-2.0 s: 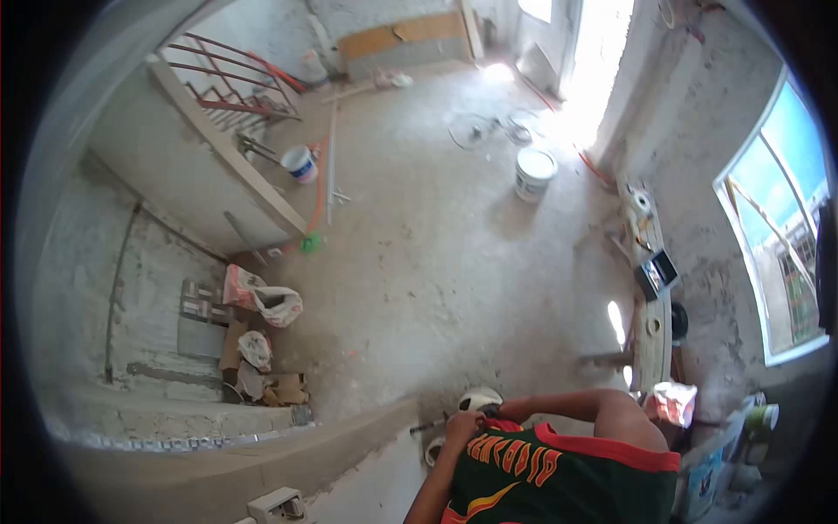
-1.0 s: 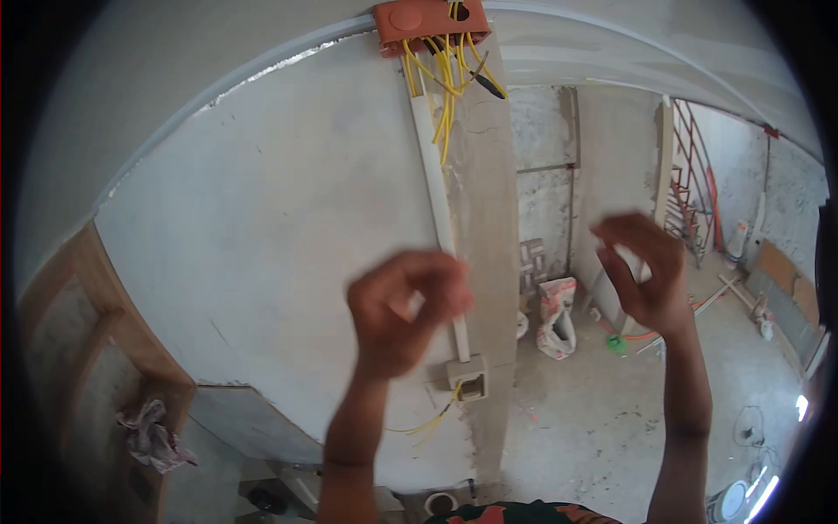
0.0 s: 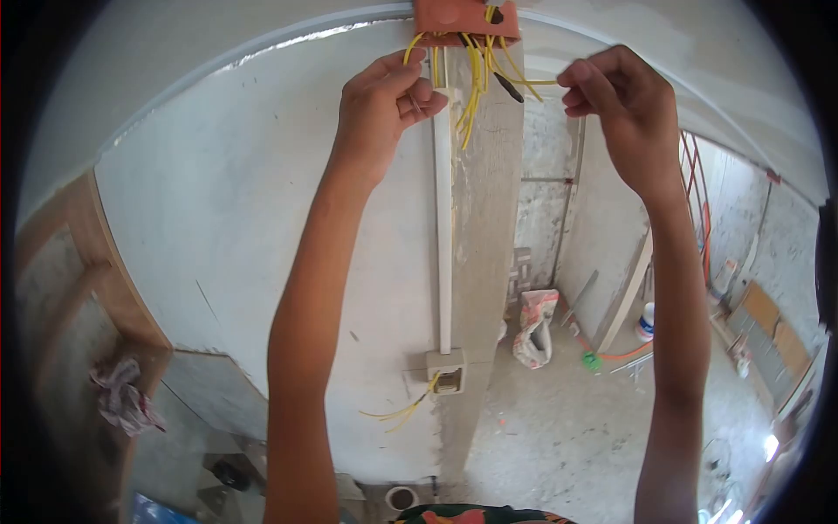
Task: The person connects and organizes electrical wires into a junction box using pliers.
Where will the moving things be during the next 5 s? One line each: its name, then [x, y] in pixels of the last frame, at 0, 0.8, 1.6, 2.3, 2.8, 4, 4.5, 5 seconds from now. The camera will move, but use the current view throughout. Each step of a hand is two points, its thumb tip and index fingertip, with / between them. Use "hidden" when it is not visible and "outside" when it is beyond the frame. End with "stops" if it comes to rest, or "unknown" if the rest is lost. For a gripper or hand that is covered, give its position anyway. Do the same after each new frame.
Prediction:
bundle of yellow electrical wires: [469, 72] [469, 70] [478, 73] [437, 59] [430, 54] [436, 55] [431, 70] [437, 75]
left hand: [418, 61]/[430, 60] [419, 52]/[437, 49] [462, 69]/[467, 72] [442, 58]/[449, 63] [437, 53]/[466, 48] [476, 69]/[482, 90] [467, 82]/[448, 71] [410, 60]/[416, 62]
right hand: [575, 65]/[574, 77] [570, 76]/[564, 68] [513, 77]/[521, 75] [527, 97]/[538, 100] [547, 92]/[558, 94] [531, 94]/[535, 95] [476, 122]/[478, 120] [447, 111]/[430, 115]

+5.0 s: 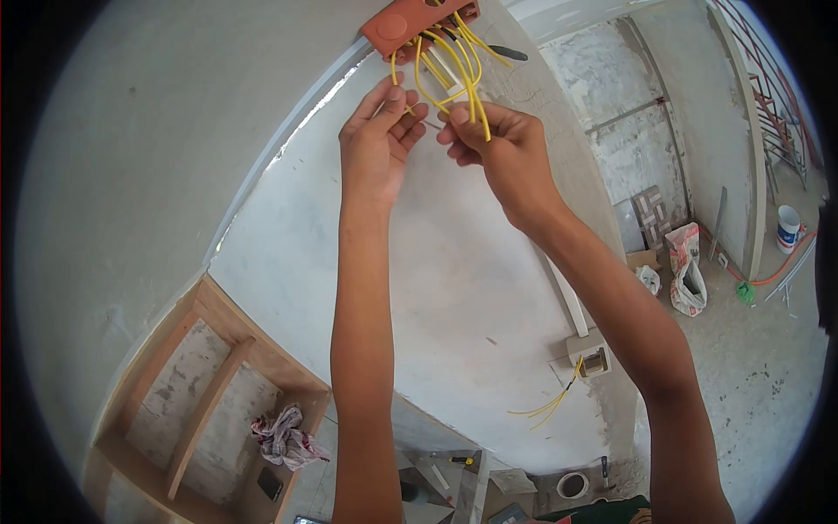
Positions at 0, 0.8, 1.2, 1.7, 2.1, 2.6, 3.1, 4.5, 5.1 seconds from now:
bundle of yellow electrical wires: [449, 72] [451, 68] [460, 69] [461, 62] [454, 66] [448, 74] [444, 71] [432, 84] [445, 90]
left hand: [393, 87]/[407, 81] [401, 64]/[418, 57] [400, 54]/[411, 54] [413, 55]/[408, 42] [414, 109]/[415, 79] [415, 96]/[434, 89] [402, 90]/[423, 88] [401, 57]/[416, 43] [413, 58]/[436, 64]
right hand: [453, 113]/[444, 124] [455, 90]/[448, 101] [506, 90]/[504, 93] [502, 96]/[498, 102] [494, 92]/[486, 104] [455, 124]/[445, 121] [457, 136]/[448, 117] [423, 35]/[401, 31] [451, 21]/[420, 35]

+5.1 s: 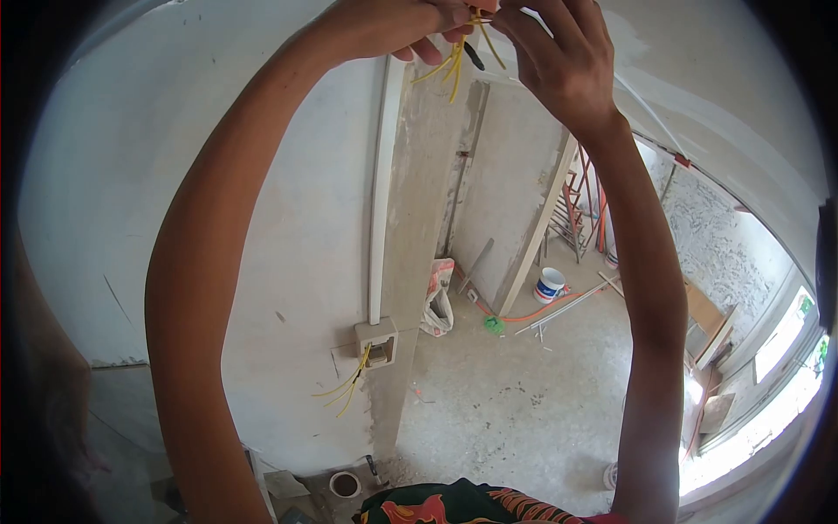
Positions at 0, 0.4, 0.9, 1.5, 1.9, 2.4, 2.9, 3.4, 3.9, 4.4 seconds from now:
bundle of yellow electrical wires: [458, 50] [457, 47] [465, 49] [461, 57] [465, 45] [470, 39] [470, 50] [472, 59] [470, 58] [477, 52]
left hand: [471, 15]/[466, 30] [470, 9]/[464, 21] [468, 31]/[470, 33] [448, 32]/[446, 33] [454, 23]/[460, 24] [465, 7]/[474, 6] [440, 14]/[458, 11] [461, 13]/[455, 23] [481, 19]/[463, 35] [472, 22]/[470, 21]
right hand: [518, 25]/[507, 14] [498, 42]/[491, 23] [511, 27]/[507, 23] [512, 29]/[499, 22] [521, 15]/[508, 8] outside/[506, 7] [521, 28]/[522, 23] [520, 31]/[513, 19] [522, 25]/[539, 23] [503, 35]/[513, 26]

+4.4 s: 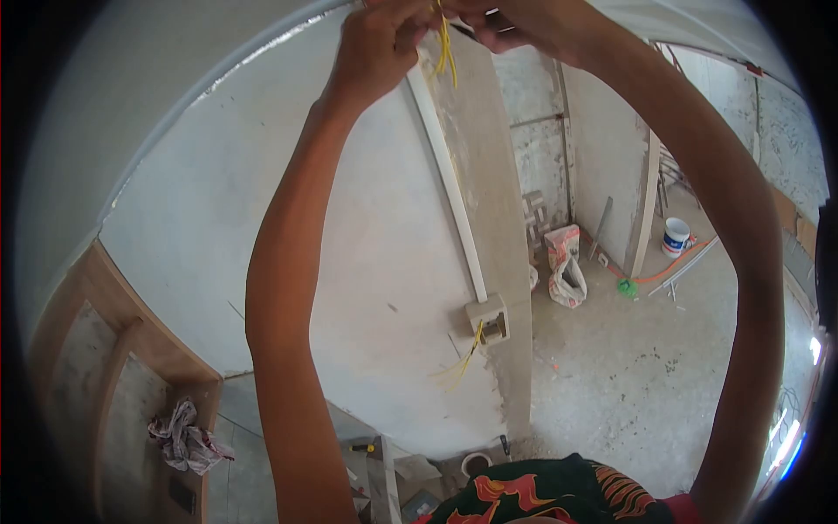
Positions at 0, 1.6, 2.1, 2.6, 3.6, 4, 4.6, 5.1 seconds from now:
bundle of yellow electrical wires: [444, 37] hidden hidden hidden [441, 33] [437, 20] [437, 22] [445, 35]
yellow-handled pliers: hidden hidden hidden hidden [493, 430] [558, 434] [625, 344] [591, 46]

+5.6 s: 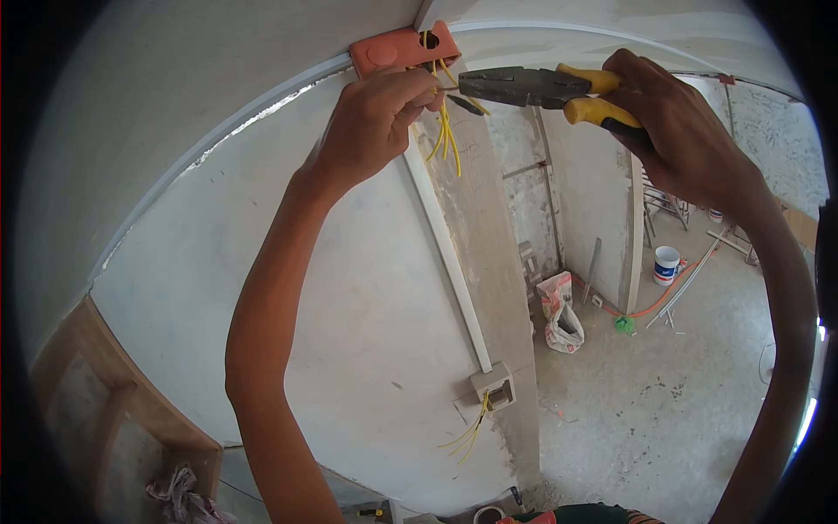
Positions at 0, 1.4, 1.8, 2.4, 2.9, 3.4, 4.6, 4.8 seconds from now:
bundle of yellow electrical wires: [444, 115] [436, 99] [441, 110] [443, 108] [442, 110] [441, 108] [445, 113] [438, 104]
yellow-handled pliers: [555, 92] [558, 29] [558, 96] [575, 42] [545, 38] [578, 85] [553, 60] [538, 153]
left hand: [422, 99]/[430, 95] [409, 77]/[426, 80] [411, 101]/[423, 99] [407, 109]/[417, 97] [411, 109]/[417, 101] [409, 107]/[419, 99] [414, 109]/[419, 105] [416, 111]/[417, 106]
right hand: [624, 126]/[609, 105] [599, 20]/outside [608, 126]/[602, 113] [655, 32]/[623, 1] [613, 23]/outside [635, 118]/[602, 89] [635, 80]/[644, 65] [591, 186]/[618, 194]

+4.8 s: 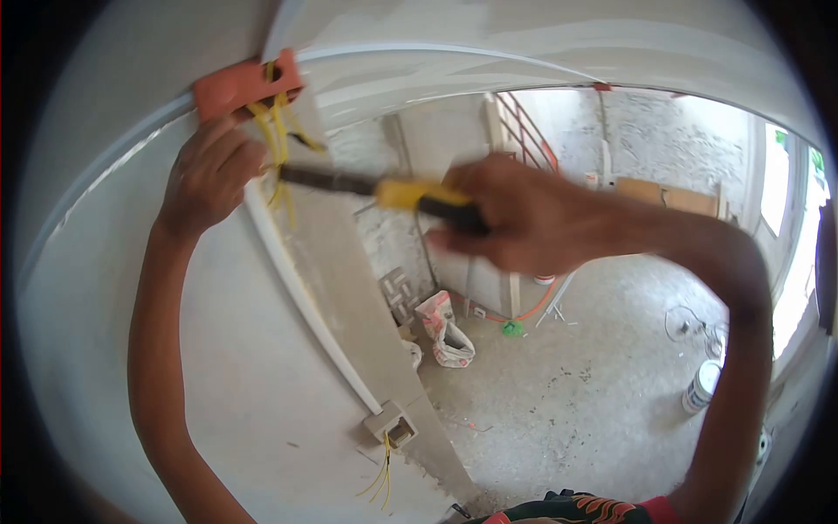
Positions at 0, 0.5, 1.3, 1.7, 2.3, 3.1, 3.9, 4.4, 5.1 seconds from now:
bundle of yellow electrical wires: [276, 144] [276, 147] [272, 146] [273, 154] [280, 158] [288, 161] [276, 159] [279, 158] [278, 148]
yellow-handled pliers: [380, 190] [399, 238] [396, 55] [404, 71] [403, 96] [418, 97] [401, 105] [401, 101] [395, 91]
left hand: [254, 155]/[253, 149] [243, 150]/[250, 139] [248, 142]/[240, 145] [253, 136]/[263, 115] [268, 140]/[273, 116] [276, 140]/[295, 121] [263, 135]/[273, 121] [273, 138]/[278, 128] [261, 106]/[279, 91]
right hand: [443, 218]/[475, 221] [432, 286]/[411, 279] [463, 30]/outside [515, 74]/[465, 48] [504, 103]/[453, 81] [491, 119]/[475, 96] [469, 137]/[452, 96] [485, 126]/[461, 87] [488, 133]/[490, 114]

